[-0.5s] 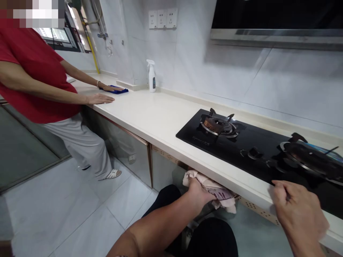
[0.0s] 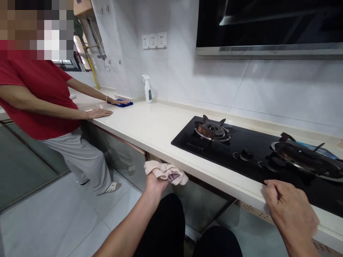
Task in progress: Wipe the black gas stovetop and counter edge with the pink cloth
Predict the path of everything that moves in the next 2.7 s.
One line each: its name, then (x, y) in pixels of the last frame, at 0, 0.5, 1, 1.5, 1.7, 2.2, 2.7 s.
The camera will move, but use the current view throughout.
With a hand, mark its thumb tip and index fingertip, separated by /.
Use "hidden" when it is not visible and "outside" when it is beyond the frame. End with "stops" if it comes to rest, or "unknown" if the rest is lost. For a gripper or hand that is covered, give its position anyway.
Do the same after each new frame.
pink cloth: (195, 177) (178, 157) (239, 182) (223, 175) (201, 167) (163, 151) (197, 164)
right hand: (271, 185)/(264, 183) (269, 184)/(263, 183) (275, 185)/(267, 184) (253, 175)/(250, 171) (214, 160)/(213, 155) (166, 147)/(169, 137) (209, 174)/(212, 157)

